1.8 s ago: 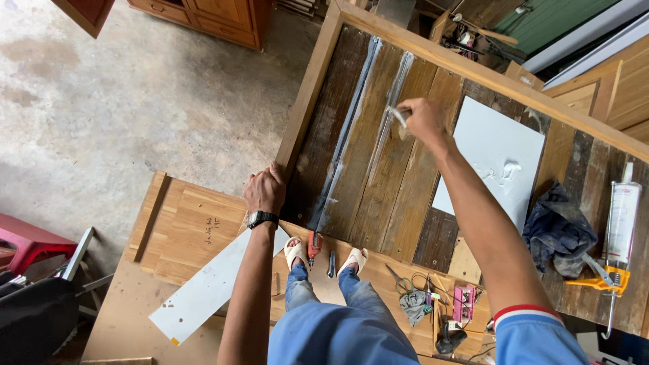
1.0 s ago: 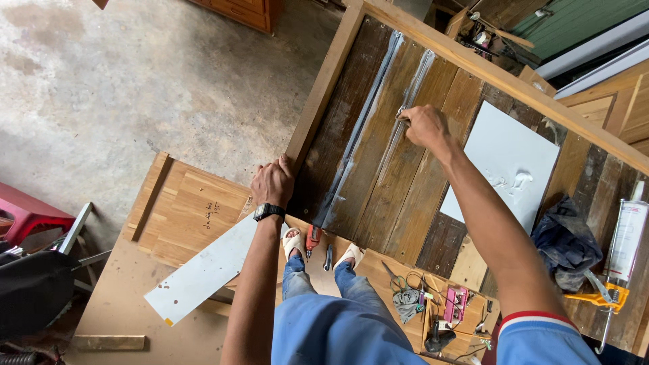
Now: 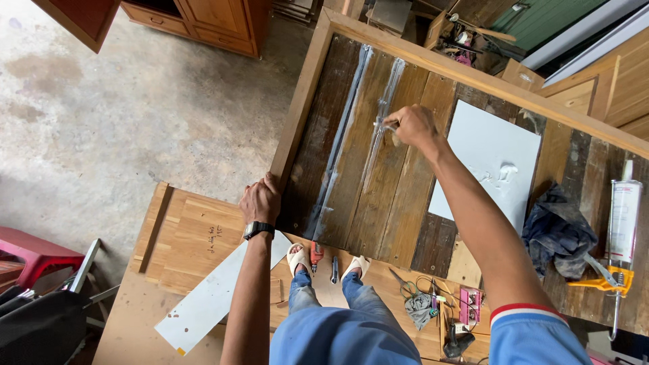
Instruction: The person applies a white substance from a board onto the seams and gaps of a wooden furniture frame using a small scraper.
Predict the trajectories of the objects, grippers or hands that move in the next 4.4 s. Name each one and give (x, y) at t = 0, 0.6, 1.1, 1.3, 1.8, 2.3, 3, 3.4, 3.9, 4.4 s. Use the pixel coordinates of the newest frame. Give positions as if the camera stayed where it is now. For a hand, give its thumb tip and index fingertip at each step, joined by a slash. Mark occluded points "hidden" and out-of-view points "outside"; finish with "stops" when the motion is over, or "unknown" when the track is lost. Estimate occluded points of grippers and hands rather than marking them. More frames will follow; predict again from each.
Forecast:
small metal scraper: (388, 124) (540, 176) (522, 168) (519, 170) (480, 171) (396, 115) (390, 114) (390, 109) (386, 117) (383, 132)
left hand: (266, 174)/(271, 189) (266, 176)/(259, 166) (452, 220)/(452, 204) (444, 217)/(442, 208) (347, 199)/(350, 183) (251, 188)/(259, 201) (249, 191)/(259, 205) (248, 188)/(257, 202) (249, 189)/(260, 202) (250, 188)/(262, 199)
right hand: (400, 133)/(385, 127) (543, 178)/(542, 173) (532, 166)/(524, 164) (532, 171)/(517, 169) (482, 172)/(480, 162) (411, 113)/(397, 113) (401, 114)/(390, 115) (402, 111)/(389, 110) (397, 117)/(382, 115) (395, 134)/(381, 128)

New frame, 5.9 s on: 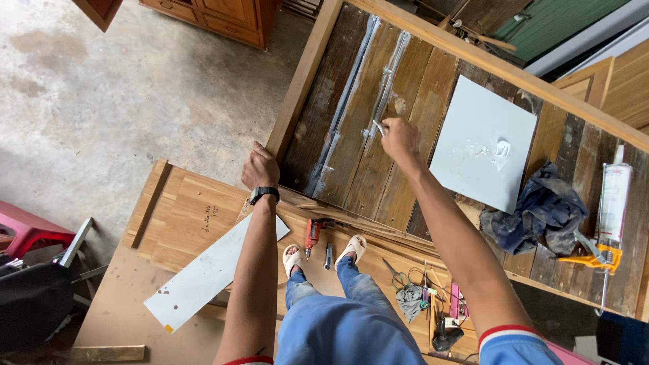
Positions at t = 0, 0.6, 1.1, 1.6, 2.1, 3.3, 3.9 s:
small metal scraper: (379, 127) (371, 136) (470, 157) (511, 153) (497, 167) (445, 168) (373, 132)
white rectangular board with putty: (484, 143) (484, 143) (484, 143) (484, 143) (466, 154) stops
left hand: (253, 142)/(264, 158) (254, 143)/(262, 156) (251, 141)/(254, 158) (240, 141)/(240, 158) (246, 142)/(248, 158) (350, 183)/(352, 161) (261, 141)/(262, 145)
right hand: (386, 135)/(380, 127) (370, 143)/(364, 152) (472, 158)/(465, 147) (519, 159)/(511, 154) (507, 169)/(498, 160) (444, 168)/(449, 158) (383, 132)/(370, 127)

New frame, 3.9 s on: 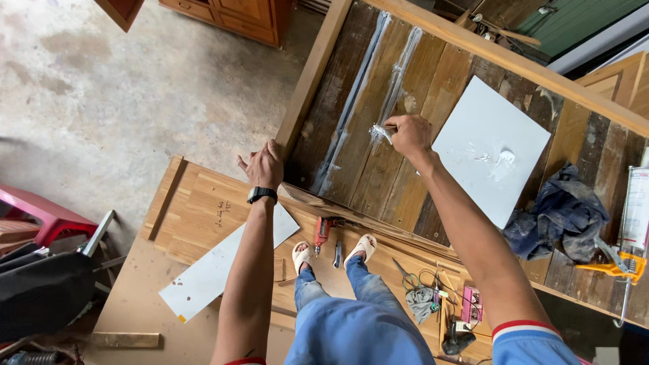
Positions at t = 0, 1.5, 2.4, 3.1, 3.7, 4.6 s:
small metal scraper: (384, 130) (373, 156) (369, 162) (382, 149) (361, 175) (362, 172)
right hand: (394, 130)/(382, 125) (383, 163)/(372, 157) (379, 166)/(370, 165) (388, 160)/(380, 152) (379, 183)/(364, 177) (379, 188)/(364, 185)

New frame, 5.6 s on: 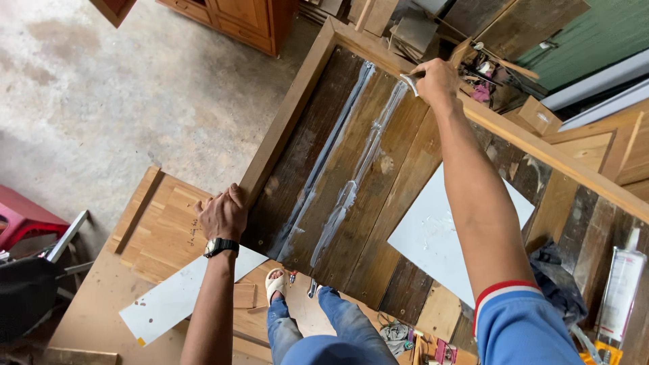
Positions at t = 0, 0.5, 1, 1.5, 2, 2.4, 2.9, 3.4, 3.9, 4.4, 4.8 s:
small metal scraper: (411, 81) (398, 93) (380, 132) (361, 173) (347, 206) (335, 233) (316, 271) (379, 299) (521, 272) (498, 234) (498, 248)
white rectangular board with putty: (461, 225) (461, 225) (461, 225) (461, 225) (461, 225) (461, 225) (461, 225) (461, 225) (472, 230) stops
left hand: (234, 186)/(238, 204) (234, 187)/(237, 207) (233, 186)/(239, 196) (235, 186)/(243, 196) (234, 186)/(244, 197) (236, 187)/(245, 199) (236, 187)/(247, 197) (238, 188)/(240, 187) (416, 257)/(389, 221) (434, 272)/(405, 232) (436, 279)/(410, 235)
right hand: (419, 82)/(411, 74) (405, 90)/(398, 86) (391, 135)/(377, 130) (371, 176)/(358, 169) (359, 215)/(344, 204) (351, 245)/(333, 233) (333, 281)/(315, 271) (384, 305)/(390, 289) (526, 274)/(527, 268) (508, 240)/(500, 241) (506, 255)/(497, 249)

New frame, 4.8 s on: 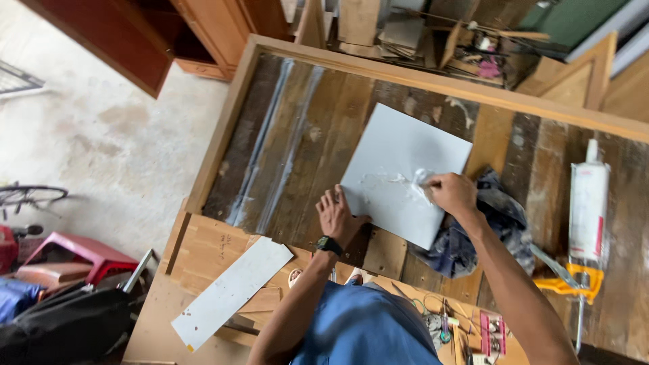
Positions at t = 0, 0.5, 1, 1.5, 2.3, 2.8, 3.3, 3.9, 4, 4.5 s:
small metal scraper: (425, 186) (410, 151) (368, 77) (360, 75) (352, 78) (357, 73) (349, 76) (345, 98) (344, 101) (339, 108)
white rectangular board with putty: (405, 175) (425, 179) stops
left hand: (369, 223)/(337, 187) (376, 209)/(350, 187) (202, 166)/(213, 179) stops
right hand: (432, 189)/(425, 187) (410, 151)/(418, 146) (376, 79)/(371, 72) (370, 69)/(361, 70) (363, 77)/(351, 78) (363, 69)/(355, 69) (359, 73)/(348, 74) (354, 96)/(344, 95) (351, 99)/(343, 98) (348, 104)/(340, 102)

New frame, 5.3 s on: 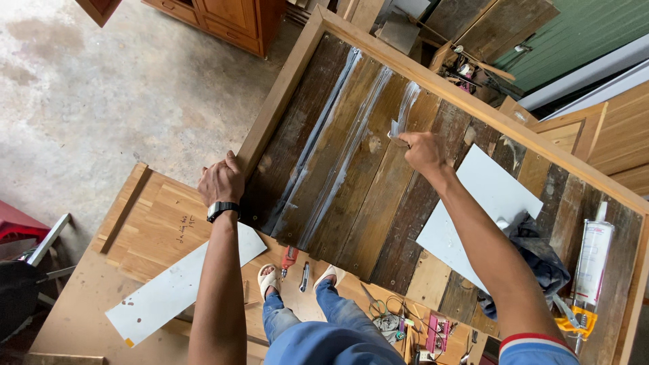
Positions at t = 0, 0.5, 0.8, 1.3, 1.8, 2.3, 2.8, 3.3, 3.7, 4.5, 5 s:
small metal scraper: (399, 138) (405, 117) (401, 126) (395, 158) (379, 141) (384, 167) (396, 135) (389, 159) (392, 156) (517, 235) (507, 230)
right hand: (414, 149)/(399, 142) (418, 124)/(402, 118) (413, 130)/(398, 123) (410, 160)/(395, 157) (396, 160)/(381, 148) (401, 187)/(387, 171) (407, 146)/(394, 137) (406, 163)/(388, 158) (411, 166)/(392, 157) (523, 244)/(522, 235) (514, 237)/(515, 232)

